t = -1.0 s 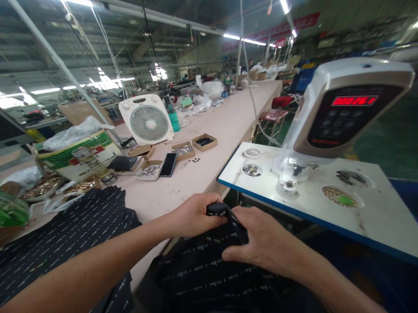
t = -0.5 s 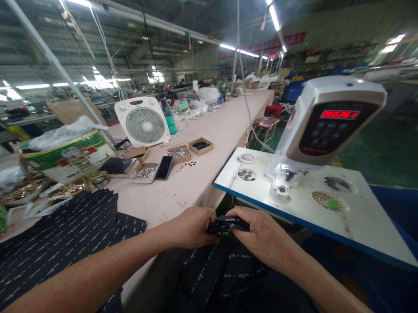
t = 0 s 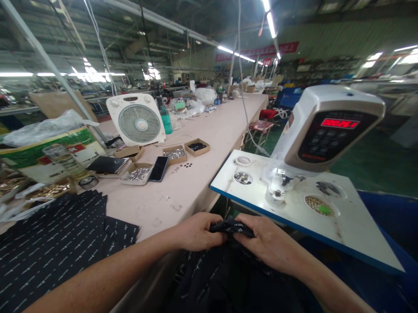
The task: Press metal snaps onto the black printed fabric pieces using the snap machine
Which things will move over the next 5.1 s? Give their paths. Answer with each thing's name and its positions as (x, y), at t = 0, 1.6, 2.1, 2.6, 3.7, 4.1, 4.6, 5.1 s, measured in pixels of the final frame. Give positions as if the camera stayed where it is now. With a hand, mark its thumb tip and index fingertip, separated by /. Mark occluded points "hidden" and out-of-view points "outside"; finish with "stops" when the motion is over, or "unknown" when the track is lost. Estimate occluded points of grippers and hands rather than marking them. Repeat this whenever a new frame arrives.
black printed fabric piece: (222, 270) hidden hidden hidden outside outside outside outside
small metal snap: hidden hidden (193, 162) (216, 201) (258, 300) (255, 296) (250, 289) hidden
right hand: (236, 231)/(239, 239) (192, 166)/(191, 168) (192, 163)/(191, 166) (216, 198)/(218, 200) (264, 303)/(260, 281) (262, 303)/(253, 274) (260, 304)/(245, 280) outside/(245, 275)

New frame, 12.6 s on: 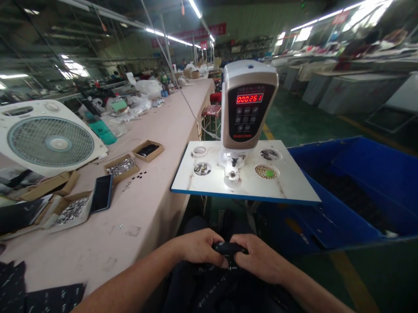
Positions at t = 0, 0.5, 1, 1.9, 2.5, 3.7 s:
black printed fabric piece: (225, 278) (228, 242) (234, 205) (233, 199) stops
left hand: (228, 269)/(222, 263) (233, 231)/(229, 229) (235, 181)/(235, 183) (234, 172)/(232, 173) (234, 172)/(230, 174) (230, 175)/(227, 173)
right hand: (238, 258)/(237, 260) (234, 223)/(239, 230) (237, 177)/(237, 182) (236, 168)/(237, 171) (237, 168)/(236, 169) (239, 168)/(240, 170)

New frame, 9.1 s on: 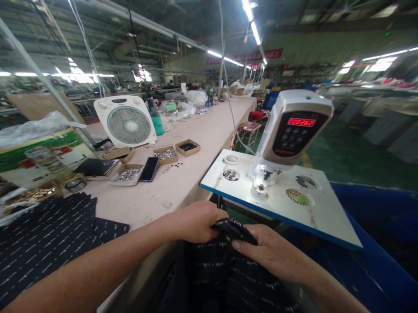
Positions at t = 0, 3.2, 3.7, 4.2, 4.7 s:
black printed fabric piece: (229, 265) (228, 225) (222, 278) (231, 287) (233, 303)
small metal snap: hidden (194, 177) (232, 235) (232, 249) (233, 268)
left hand: (218, 230)/(219, 231) (223, 252)/(221, 251) (212, 275)/(219, 271) (215, 283)/(214, 274) (228, 273)/(228, 276)
right hand: (235, 242)/(238, 254) (194, 176)/(196, 177) (233, 237)/(231, 231) (233, 252)/(229, 245) (237, 269)/(232, 254)

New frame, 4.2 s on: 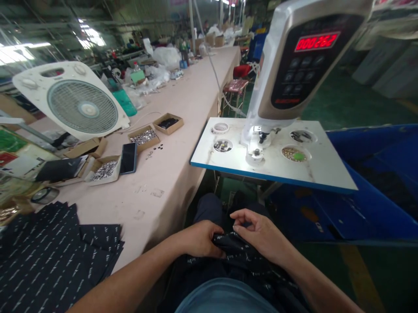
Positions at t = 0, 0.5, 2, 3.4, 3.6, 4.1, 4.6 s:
black printed fabric piece: (238, 259) (242, 282) (247, 284) (254, 285) (254, 285) (263, 289) (236, 263)
small metal snap: (234, 224) (237, 246) hidden hidden hidden hidden hidden
left hand: (222, 260)/(219, 250) (233, 256)/(234, 256) (228, 261)/(236, 257) (228, 267)/(245, 265) (228, 268)/(242, 266) (228, 280)/(230, 275) (234, 256)/(233, 252)
right hand: (235, 227)/(230, 220) (242, 246)/(234, 231) (243, 263)/(230, 240) (247, 261)/(235, 242) (247, 262)/(235, 244) (249, 258)/(240, 240) (242, 271)/(230, 231)

